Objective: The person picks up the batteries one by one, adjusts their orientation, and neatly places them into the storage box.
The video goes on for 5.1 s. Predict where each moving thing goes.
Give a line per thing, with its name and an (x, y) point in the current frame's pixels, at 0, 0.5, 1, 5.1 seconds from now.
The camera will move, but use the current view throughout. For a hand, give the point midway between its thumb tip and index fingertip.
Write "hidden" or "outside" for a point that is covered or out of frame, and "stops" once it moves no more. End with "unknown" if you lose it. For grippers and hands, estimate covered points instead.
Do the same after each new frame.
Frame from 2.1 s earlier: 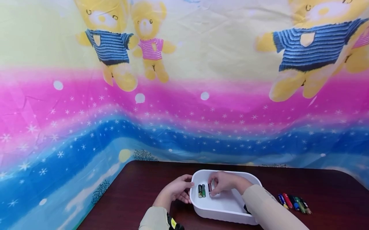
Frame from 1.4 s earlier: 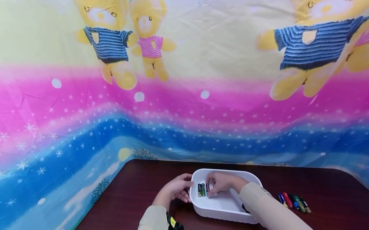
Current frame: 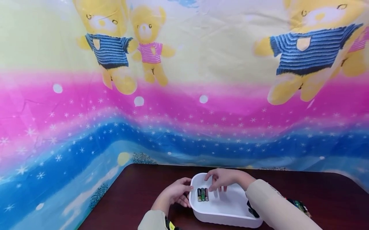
right hand: (208, 186) (227, 174) (257, 173) unknown

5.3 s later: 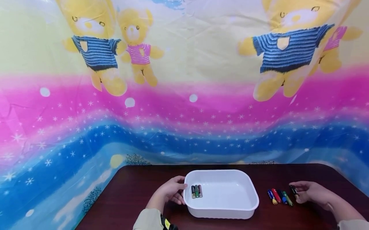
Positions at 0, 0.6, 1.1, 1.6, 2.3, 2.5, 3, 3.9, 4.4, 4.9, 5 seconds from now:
black and gold battery: (295, 192) hidden hidden hidden (257, 170) (254, 169) (245, 166) (230, 158) (225, 164) (219, 174) (217, 176)

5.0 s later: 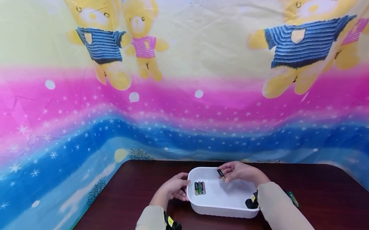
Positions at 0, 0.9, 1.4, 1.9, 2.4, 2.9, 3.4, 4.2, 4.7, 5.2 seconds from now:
black and gold battery: (221, 174) (210, 186) (208, 188) stops
right hand: (223, 176) (211, 187) (209, 190) (208, 191) (211, 190) (225, 180) (249, 170) (285, 180) (297, 192) (300, 198)

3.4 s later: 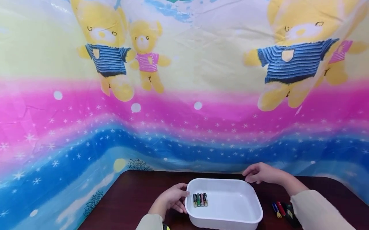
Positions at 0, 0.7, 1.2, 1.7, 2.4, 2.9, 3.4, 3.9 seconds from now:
right hand: (246, 179) (282, 190) (294, 202) (298, 209) (297, 212) stops

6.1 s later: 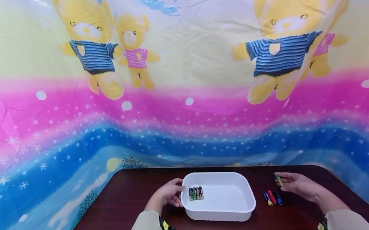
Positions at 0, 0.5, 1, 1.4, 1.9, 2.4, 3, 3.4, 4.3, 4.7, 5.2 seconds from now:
green and gold battery: hidden (272, 178) (264, 177) (256, 176) (247, 174) (239, 175) (230, 173) (227, 173) (222, 168) (222, 164) (220, 163)

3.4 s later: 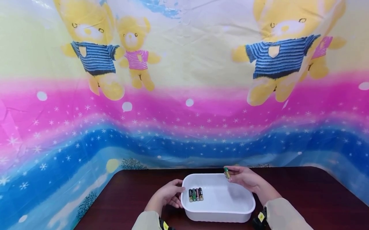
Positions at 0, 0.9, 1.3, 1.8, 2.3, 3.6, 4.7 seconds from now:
green and gold battery: (227, 174) (222, 169) (221, 165) (220, 164) (216, 168) (206, 190) (205, 192)
right hand: (229, 173) (224, 169) (223, 165) (222, 164) (218, 170) (207, 192) (204, 192)

